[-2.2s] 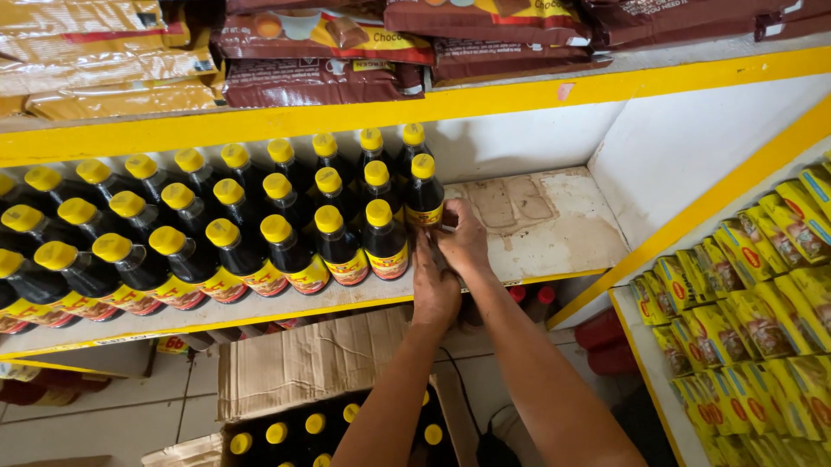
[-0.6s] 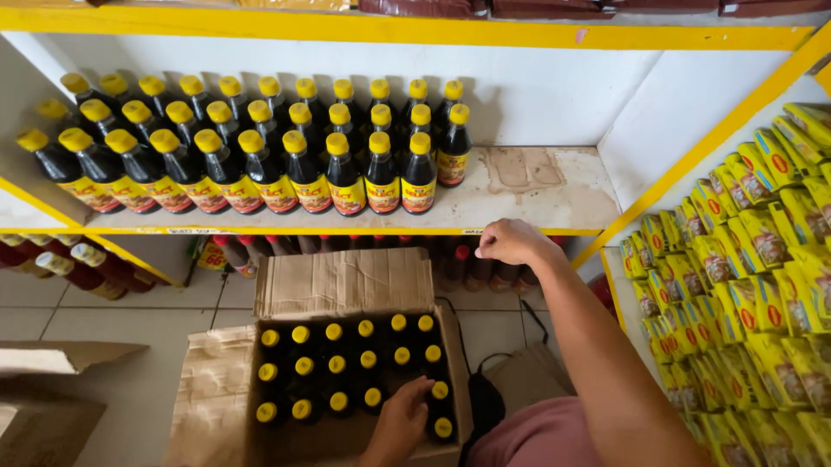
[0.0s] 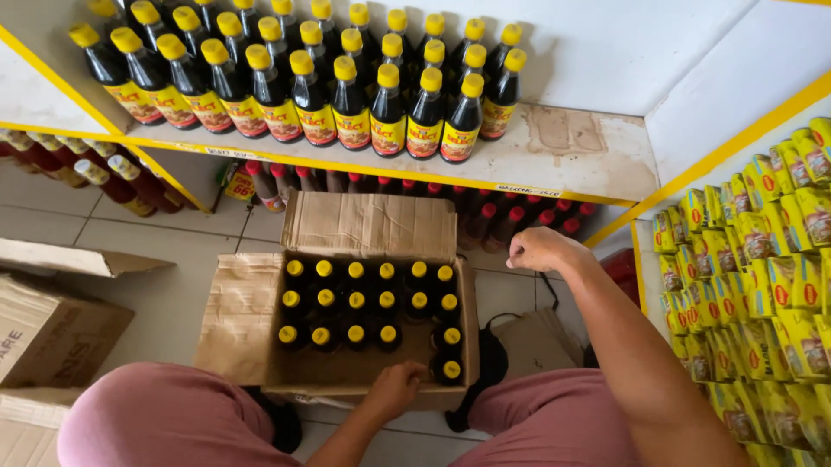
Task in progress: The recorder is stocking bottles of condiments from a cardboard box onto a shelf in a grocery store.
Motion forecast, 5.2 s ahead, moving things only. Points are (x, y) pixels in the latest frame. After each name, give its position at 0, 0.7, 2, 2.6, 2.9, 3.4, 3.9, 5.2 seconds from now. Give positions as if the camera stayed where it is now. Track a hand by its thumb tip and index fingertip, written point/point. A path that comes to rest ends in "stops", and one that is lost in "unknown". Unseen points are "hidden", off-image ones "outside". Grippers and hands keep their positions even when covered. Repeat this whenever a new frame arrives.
dark sauce bottle with yellow cap: (448, 370) (448, 370) hidden hidden (427, 377) (438, 376) (428, 375) (435, 251)
left hand: (417, 378)/(423, 368) (429, 387)/(432, 384) (414, 381)/(418, 374) (416, 383)/(424, 362) (417, 386)/(429, 359) (416, 381)/(427, 351) (405, 376)/(421, 355) (428, 272)/(432, 268)
right hand: (510, 266)/(516, 259) (431, 360)/(433, 353) (440, 383)/(437, 375) (422, 379)/(422, 379) (418, 382)/(427, 347) (435, 348)/(441, 353) (431, 355)/(428, 365) (449, 296)/(445, 244)

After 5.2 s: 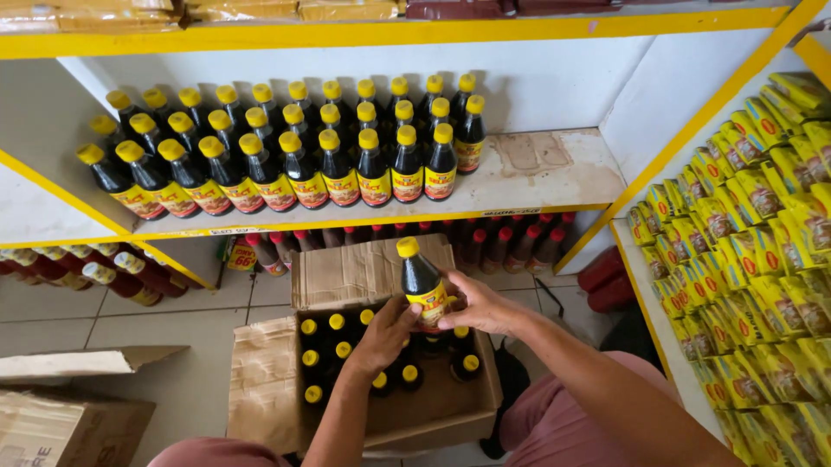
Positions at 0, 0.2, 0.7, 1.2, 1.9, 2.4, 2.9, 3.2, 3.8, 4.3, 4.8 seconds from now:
dark sauce bottle with yellow cap: (423, 285) (438, 256) (474, 183) (482, 167) (473, 167) (471, 167) (469, 166) (468, 165) (468, 165) (468, 163) (474, 161)
left hand: (417, 308)/(422, 302) (433, 280)/(434, 268) (474, 237)/(446, 204) (485, 218)/(464, 186) (478, 213)/(457, 181) (479, 215)/(456, 183) (477, 215)/(455, 183) (476, 215)/(455, 184) (477, 216)/(456, 185) (477, 219)/(460, 188) (469, 255)/(459, 225)
right hand: (442, 327)/(429, 278) (448, 295)/(443, 243) (471, 223)/(474, 192) (474, 195)/(489, 169) (464, 189)/(483, 165) (464, 187)/(481, 166) (467, 190)/(484, 175) (470, 190)/(480, 173) (470, 191)/(481, 172) (472, 195)/(484, 168) (476, 202)/(494, 187)

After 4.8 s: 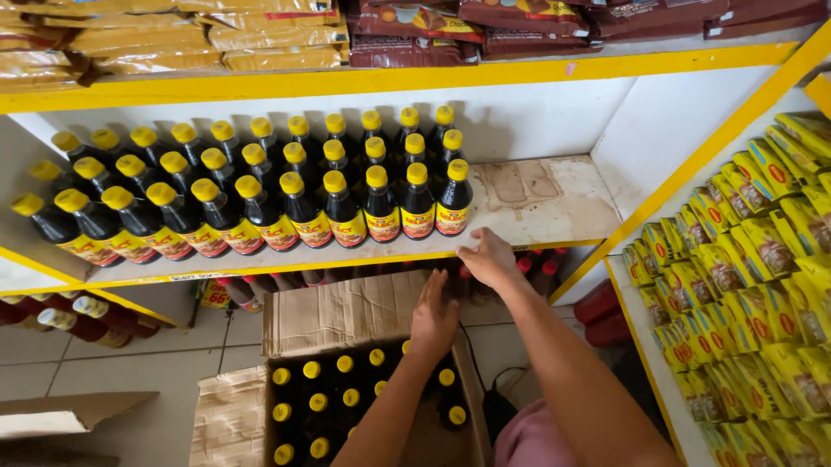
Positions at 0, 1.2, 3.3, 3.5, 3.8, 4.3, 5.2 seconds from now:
dark sauce bottle with yellow cap: hidden (387, 443) (397, 434) (402, 434) (403, 424) (407, 406) (440, 338)
left hand: (453, 304)/(442, 273) outside unknown
right hand: (460, 246)/(480, 228) (445, 428)/(452, 417) (396, 449)/(401, 412) (399, 454)/(402, 425) (403, 453)/(408, 413) (405, 444)/(404, 407) (450, 389)/(439, 352)

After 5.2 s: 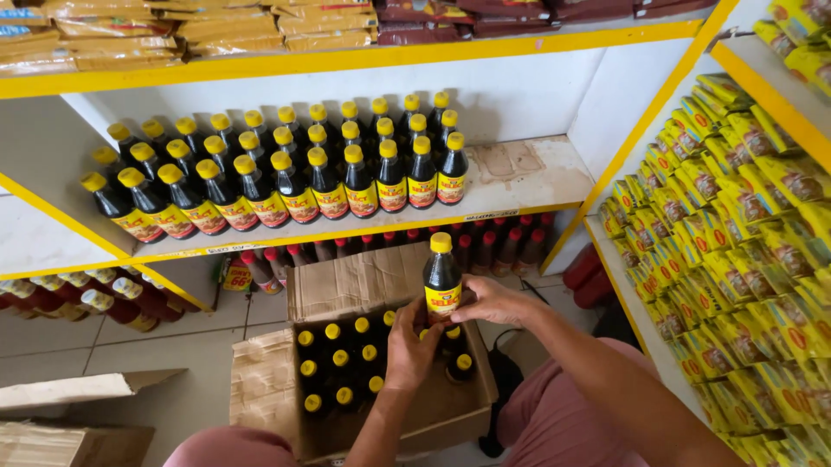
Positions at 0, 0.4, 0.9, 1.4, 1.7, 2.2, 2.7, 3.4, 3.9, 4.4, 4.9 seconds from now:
dark sauce bottle with yellow cap: (441, 279) (468, 254) (495, 199) (492, 175) (486, 170) (483, 154) (476, 138) (466, 130) (461, 129) stops
left hand: (440, 326)/(424, 297) (458, 297)/(445, 271) (491, 240)/(471, 209) (495, 220)/(472, 188) (492, 219)/(468, 187) (492, 210)/(469, 178) (487, 196)/(466, 167) (485, 181)/(462, 158) (481, 186)/(459, 156) (481, 184)/(458, 153) (487, 182)/(459, 152)
right hand: (452, 319)/(441, 293) (464, 298)/(457, 263) (491, 230)/(497, 201) (481, 199)/(496, 173) (474, 198)/(488, 171) (473, 184)/(487, 167) (470, 170)/(486, 158) (470, 164)/(476, 152) (468, 165)/(470, 153) stops

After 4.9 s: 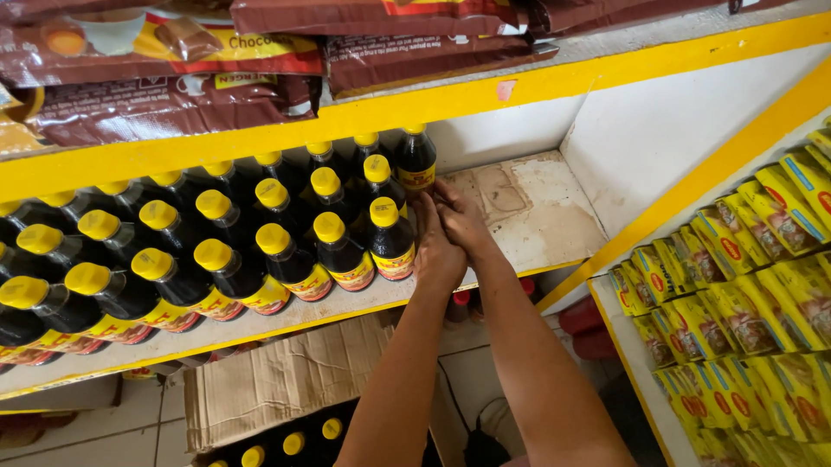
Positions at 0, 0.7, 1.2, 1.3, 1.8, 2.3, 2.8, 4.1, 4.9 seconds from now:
left hand: (460, 235)/(418, 190) (443, 255)/(431, 198) (427, 399)/(442, 370) (421, 428)/(431, 407) outside outside outside outside/(394, 463) outside
right hand: (436, 206)/(430, 179) (445, 211)/(434, 195) (449, 278)/(441, 277) (452, 299)/(450, 299) (449, 394)/(452, 387) outside outside outside outside/(421, 465)

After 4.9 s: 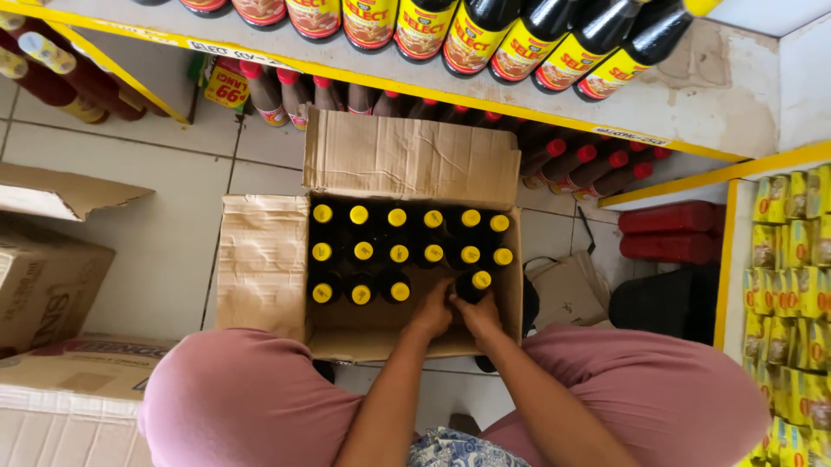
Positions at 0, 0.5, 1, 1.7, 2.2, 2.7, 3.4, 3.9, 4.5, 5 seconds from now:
dark sauce bottle with yellow cap: (474, 287) (473, 289) (484, 284) (559, 268) (597, 249) (649, 193) (740, 108) (718, 85) (702, 73) (690, 68)
left hand: (446, 307)/(452, 278) (447, 311)/(450, 278) (465, 320)/(460, 282) (526, 323)/(518, 276) (555, 308)/(553, 259) (600, 262)/(593, 200) (681, 199)/(679, 118) (663, 166)/(658, 95) (669, 163)/(654, 86) (663, 163)/(638, 86)
right hand: (453, 296)/(479, 283) (454, 296)/(465, 283) (466, 306)/(482, 280) (540, 305)/(543, 259) (564, 296)/(577, 228) (607, 242)/(620, 178) (674, 154)/(707, 116) (673, 121)/(718, 96) (662, 104)/(704, 76) (647, 103)/(683, 83)

